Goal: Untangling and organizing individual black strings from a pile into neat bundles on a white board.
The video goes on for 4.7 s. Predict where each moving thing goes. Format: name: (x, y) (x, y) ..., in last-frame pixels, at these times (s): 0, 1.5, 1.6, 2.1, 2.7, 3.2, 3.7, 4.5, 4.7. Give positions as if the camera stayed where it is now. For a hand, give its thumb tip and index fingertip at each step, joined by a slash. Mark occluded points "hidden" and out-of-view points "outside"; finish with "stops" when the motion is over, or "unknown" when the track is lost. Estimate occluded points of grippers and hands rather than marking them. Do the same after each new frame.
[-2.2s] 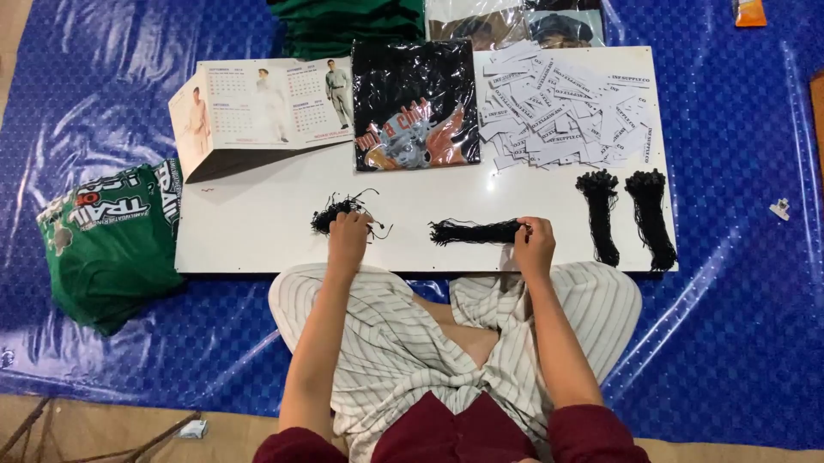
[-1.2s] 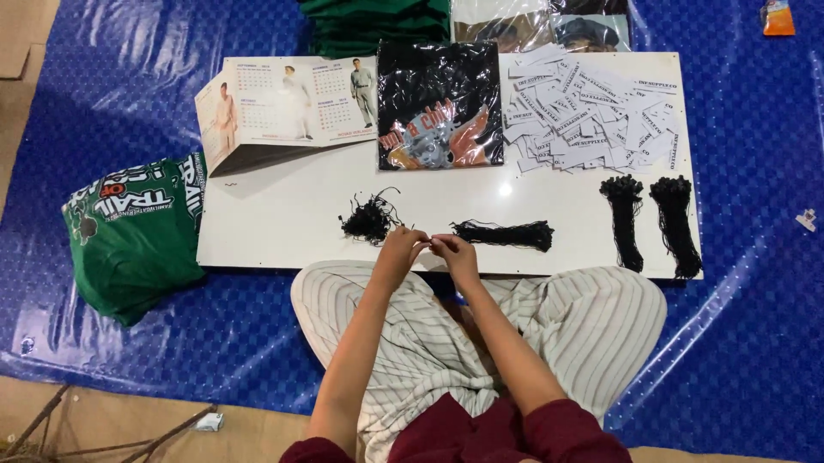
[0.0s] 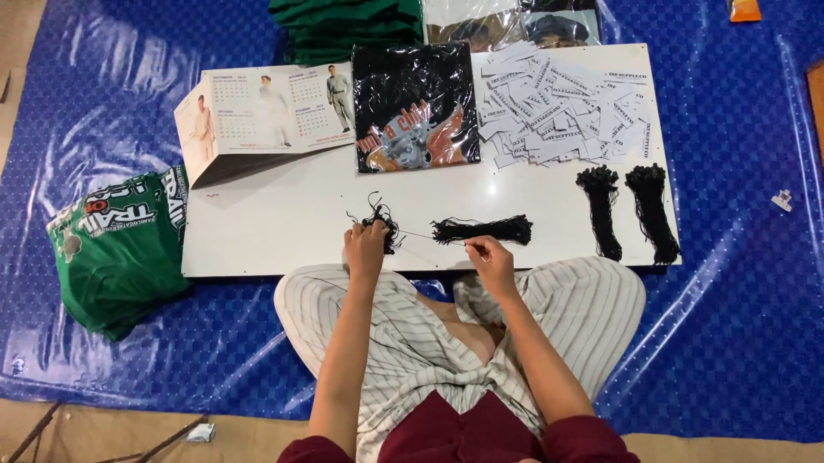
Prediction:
tangled pile of black strings: (377, 228) (380, 226) (381, 225) (379, 228) (379, 228) (384, 223) (366, 210) (384, 210) (387, 213)
single black string: (431, 239) (444, 239) (439, 242) (467, 244) (481, 224) hidden hidden hidden hidden
left hand: (388, 231)/(380, 229) (375, 220)/(366, 211) (398, 238)/(394, 222) (437, 257)/(439, 254) (441, 231)/(440, 225) (403, 232)/(390, 217) (359, 206)/(352, 208) (404, 230)/(392, 209) (404, 233)/(395, 237)
right hand: (469, 247)/(465, 244) (480, 241)/(477, 236) (465, 249)/(464, 244) (498, 238)/(496, 236) (525, 231)/(523, 228) (529, 228)/(529, 221) (494, 237)/(491, 226) (433, 246)/(425, 240) (435, 231)/(429, 224)

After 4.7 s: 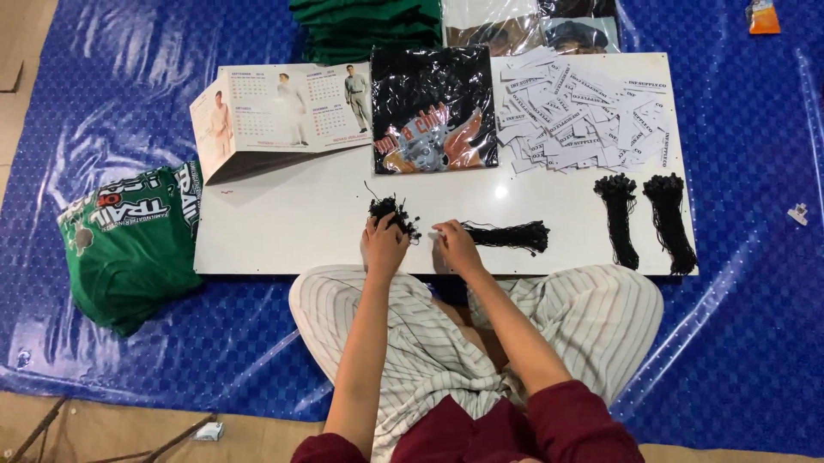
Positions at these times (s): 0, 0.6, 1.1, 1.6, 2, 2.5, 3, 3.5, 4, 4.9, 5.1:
tangled pile of black strings: (391, 217) (387, 217) (384, 214) (385, 214) (365, 216) (395, 228) (405, 232) (404, 230) (389, 227) (388, 229) (378, 229)
left hand: (407, 238)/(399, 242) (402, 240)/(403, 229) (412, 242)/(412, 230) (416, 240)/(414, 239) (392, 231)/(391, 230) (414, 234)/(417, 230) (422, 251)/(417, 236) (380, 220)/(377, 217) (349, 220)/(347, 219) (379, 221)/(372, 213) (400, 245)/(401, 231)
right hand: (439, 237)/(433, 229) (413, 227)/(410, 217) (422, 236)/(423, 232) (424, 237)/(423, 235) (460, 227)/(460, 226) (407, 253)/(410, 232) (420, 235)/(422, 228) (435, 229)/(432, 223) (433, 227)/(431, 220) (427, 213)/(427, 199) (428, 211)/(432, 200)

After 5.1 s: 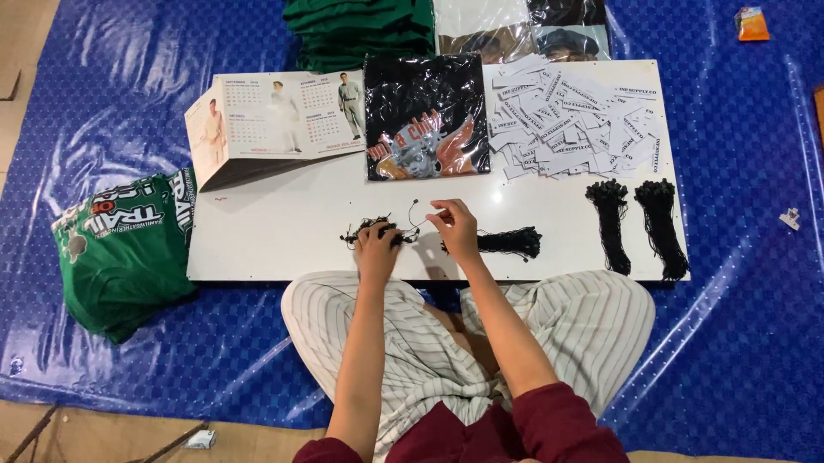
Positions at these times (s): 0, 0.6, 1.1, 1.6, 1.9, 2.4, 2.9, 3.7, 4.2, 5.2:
tangled pile of black strings: (377, 233) (358, 234) (365, 236) (381, 235) (369, 238) (372, 241) (379, 237) (380, 237) (370, 237) (367, 239)
left hand: (399, 249)/(399, 235) (398, 249)/(401, 222) (397, 239)/(399, 235) (358, 220)/(369, 213) (325, 228)/(330, 220) (416, 255)/(420, 240) (400, 239)/(398, 236) (345, 225)/(345, 224) (393, 239)/(393, 227) (387, 246)/(392, 238)
right hand: (427, 214)/(430, 203) (444, 225)/(450, 222) (470, 222)/(476, 223) (414, 235)/(412, 218) (405, 253)/(405, 251) (426, 234)/(426, 230) (465, 222)/(463, 222) (417, 249)/(413, 240) (407, 246)/(410, 243) (448, 245)/(445, 243)

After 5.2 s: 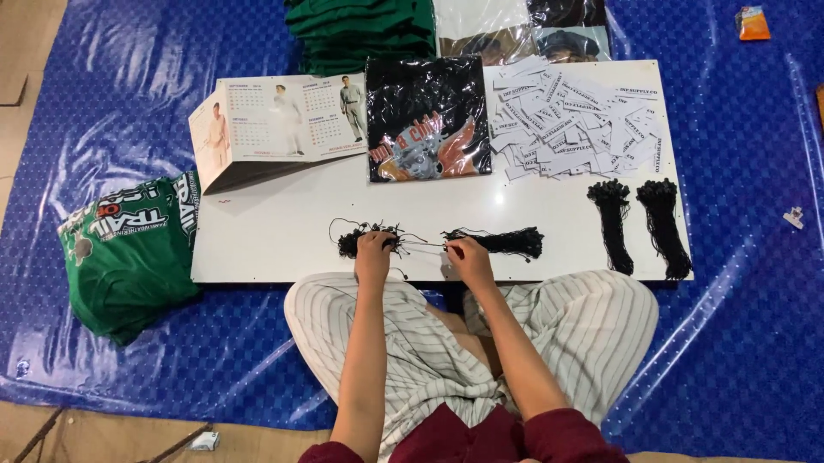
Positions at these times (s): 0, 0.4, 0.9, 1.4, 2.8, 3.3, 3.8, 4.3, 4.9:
tangled pile of black strings: (368, 242) (369, 243) (375, 242) (389, 244) (365, 245) (380, 242) (393, 228) (387, 230) (351, 229)
single black string: (422, 248) (425, 257) (436, 257) (461, 252) (454, 248) (467, 239) (446, 246) (397, 255) (420, 257)
left hand: (389, 249)/(393, 241) (390, 243)/(389, 235) (379, 241)/(374, 239) (367, 240)/(361, 236) (420, 254)/(420, 231) (397, 243)/(409, 238) (375, 223)/(384, 225) (359, 226)/(372, 214) (390, 248)/(390, 229)
right hand: (449, 247)/(446, 245) (459, 257)/(456, 253) (479, 251)/(476, 250) (509, 247)/(506, 243) (498, 247)/(493, 243) (541, 246)/(538, 240) (486, 252)/(483, 247) (400, 270)/(411, 259) (451, 270)/(446, 259)

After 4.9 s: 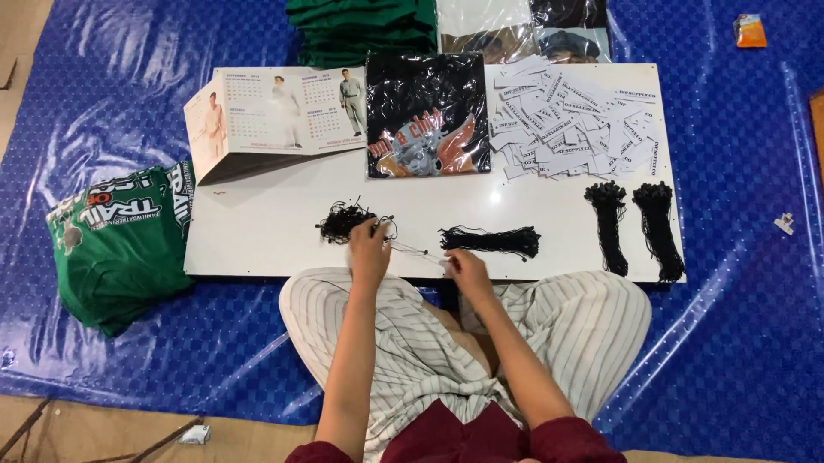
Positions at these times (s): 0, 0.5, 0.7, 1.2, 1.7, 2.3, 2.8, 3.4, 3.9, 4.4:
tangled pile of black strings: (350, 224) (346, 225) (346, 230) (346, 230) (346, 230) (346, 230) (346, 230) (348, 232) (400, 228) (411, 224)
single black string: (418, 253) (494, 262) (489, 261) (488, 262) (489, 264) (491, 257) (482, 242) hidden hidden hidden
left hand: (388, 243)/(389, 224) (379, 243)/(381, 232) (427, 250)/(425, 232) (463, 272)/(466, 267) (485, 275)/(485, 271) (464, 265)/(466, 261) (444, 246)/(443, 242) (362, 233)/(356, 229) (358, 243)/(364, 240) (401, 244)/(400, 238)
right hand: (450, 267)/(445, 256) (519, 248)/(515, 241) (491, 256)/(488, 250) (503, 250)/(507, 239) (494, 260)/(495, 255) (517, 244)/(524, 242) (522, 247)/(525, 245) (526, 240)/(527, 239) (525, 244)/(523, 240) (452, 250)/(449, 246)

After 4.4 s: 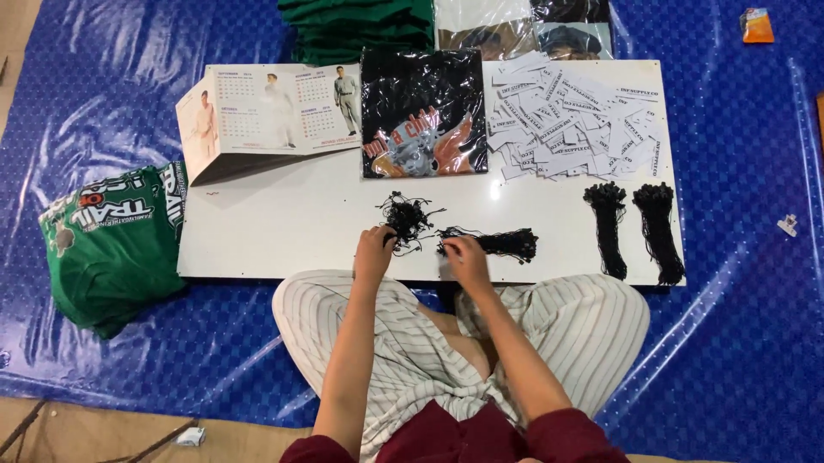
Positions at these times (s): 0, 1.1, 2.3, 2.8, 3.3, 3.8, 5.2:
tangled pile of black strings: (406, 220) (398, 219) (391, 219) (388, 224) (364, 225) (364, 225) (370, 221)
single black string: hidden (419, 235) (411, 234) (423, 230) (432, 246) (466, 245) hidden
left hand: (395, 240)/(394, 234) (396, 243)/(391, 225) (406, 245)/(412, 231) (400, 238)/(397, 234) (418, 244)/(414, 226) (442, 256)/(445, 252) (371, 235)/(368, 234)
right hand: (447, 246)/(444, 242) (426, 238)/(427, 232) (410, 238)/(413, 233) (448, 230)/(442, 224) (447, 246)/(445, 242) (486, 241)/(488, 239) (526, 236)/(525, 233)

